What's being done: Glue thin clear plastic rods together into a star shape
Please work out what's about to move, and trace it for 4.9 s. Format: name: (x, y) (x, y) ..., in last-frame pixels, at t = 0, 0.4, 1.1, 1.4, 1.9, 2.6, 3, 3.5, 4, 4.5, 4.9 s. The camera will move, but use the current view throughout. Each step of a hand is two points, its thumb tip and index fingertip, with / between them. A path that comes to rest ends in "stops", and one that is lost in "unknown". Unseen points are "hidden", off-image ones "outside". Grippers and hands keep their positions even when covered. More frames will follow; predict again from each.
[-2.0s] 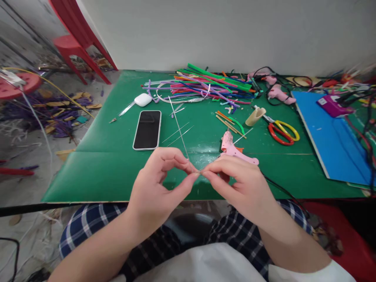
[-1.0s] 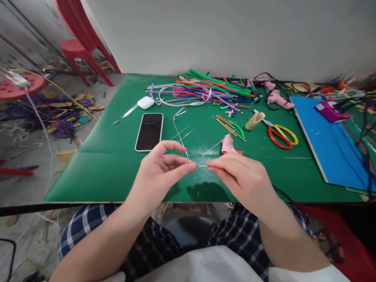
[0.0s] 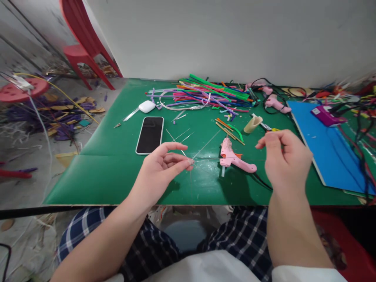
clear plastic rod star: (193, 161) (194, 161) (197, 167) (197, 170) (197, 175) (195, 177) (195, 177) (193, 174) (193, 173) (193, 170) (193, 170)
left hand: (192, 160)/(186, 149) (194, 161)/(191, 155) (198, 165)/(192, 155) (198, 168)/(191, 155) (194, 176)/(190, 152) (189, 179)/(195, 164) (188, 179)/(189, 166) (188, 176)/(183, 162) (191, 173)/(183, 159) (192, 171)/(184, 153) (192, 170)/(183, 153)
right hand: (270, 135)/(259, 146) (207, 166)/(204, 160) (203, 168)/(200, 171) (205, 169)/(200, 173) (203, 177)/(197, 179) (194, 181)/(196, 182) (193, 184)/(196, 182) (194, 180)/(194, 180) (195, 179)/(195, 180) (197, 174)/(196, 175) (201, 172)/(201, 179)

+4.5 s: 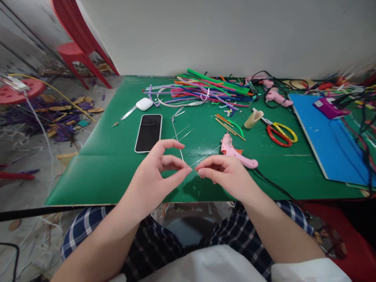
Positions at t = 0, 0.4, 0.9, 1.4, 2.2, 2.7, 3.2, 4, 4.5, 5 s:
clear plastic rod star: (192, 168) (191, 167) (194, 169) (195, 171) (192, 166) (180, 150) (179, 147) (180, 157) (167, 154) (164, 156)
pink hot glue gun: (231, 151) (231, 151) (231, 151) (231, 151) (231, 151) (231, 151) (231, 151) (231, 151) (228, 154) (220, 170)
left hand: (191, 168)/(182, 150) (191, 168)/(181, 151) (193, 168)/(183, 152) (195, 170)/(185, 156) (192, 164)/(180, 149) (181, 149)/(172, 137) (178, 148)/(174, 139) (179, 159)/(174, 144) (165, 157)/(157, 154) (159, 158)/(150, 147)
right hand: (196, 172)/(196, 173) (201, 170)/(200, 176) (198, 170)/(197, 175) (199, 172)/(199, 179) (203, 166)/(202, 171) (232, 144)/(227, 142) (233, 138)/(227, 138) (248, 144)/(245, 140) (235, 158)/(235, 152) unknown

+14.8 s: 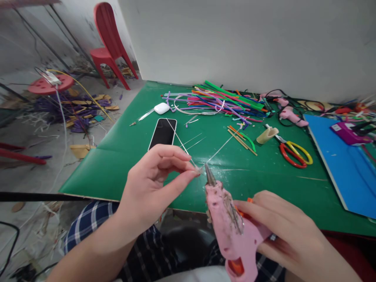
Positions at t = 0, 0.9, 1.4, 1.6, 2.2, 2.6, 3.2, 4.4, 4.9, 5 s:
clear plastic rod star: (199, 170) (198, 167) (199, 167) (199, 169) (199, 169) (199, 170) (200, 169) (185, 156) (190, 164) (196, 169)
pink hot glue gun: (235, 232) (231, 233) (231, 233) (232, 232) (234, 233) (234, 231) (230, 234) (249, 167) (246, 166) (246, 166)
left hand: (192, 172)/(188, 161) (193, 168)/(187, 157) (194, 169)/(188, 157) (194, 170)/(188, 158) (194, 170)/(188, 159) (194, 171)/(189, 160) (194, 172)/(191, 160) (184, 157)/(175, 145) (188, 166)/(180, 153) (194, 171)/(186, 158)
right hand: (244, 231)/(232, 205) (242, 234)/(230, 209) (243, 236)/(231, 211) (243, 234)/(231, 208) (244, 231)/(231, 208) (244, 235)/(232, 207) (242, 240)/(230, 211) (255, 173)/(252, 162) (249, 192)/(244, 164) (245, 194)/(235, 174)

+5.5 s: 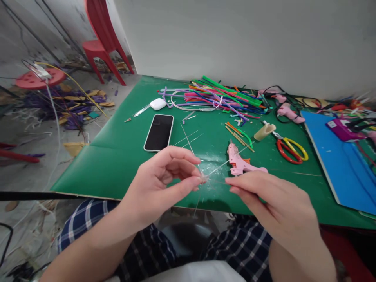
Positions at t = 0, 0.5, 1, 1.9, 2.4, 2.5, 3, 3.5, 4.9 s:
left hand: (199, 180)/(197, 164) (201, 182)/(197, 168) (204, 184)/(198, 173) (204, 187)/(204, 169) (208, 175)/(205, 157) (208, 176)/(205, 157) (208, 175)/(203, 157) (208, 173)/(205, 155) (209, 178)/(204, 152)
right hand: (238, 185)/(227, 183) (237, 185)/(227, 185) (239, 184)/(228, 187) (238, 184)/(231, 184) (238, 181)/(230, 181) (238, 179)/(230, 180) (237, 178)/(229, 181) (238, 177)/(230, 180) (229, 179)/(222, 188)

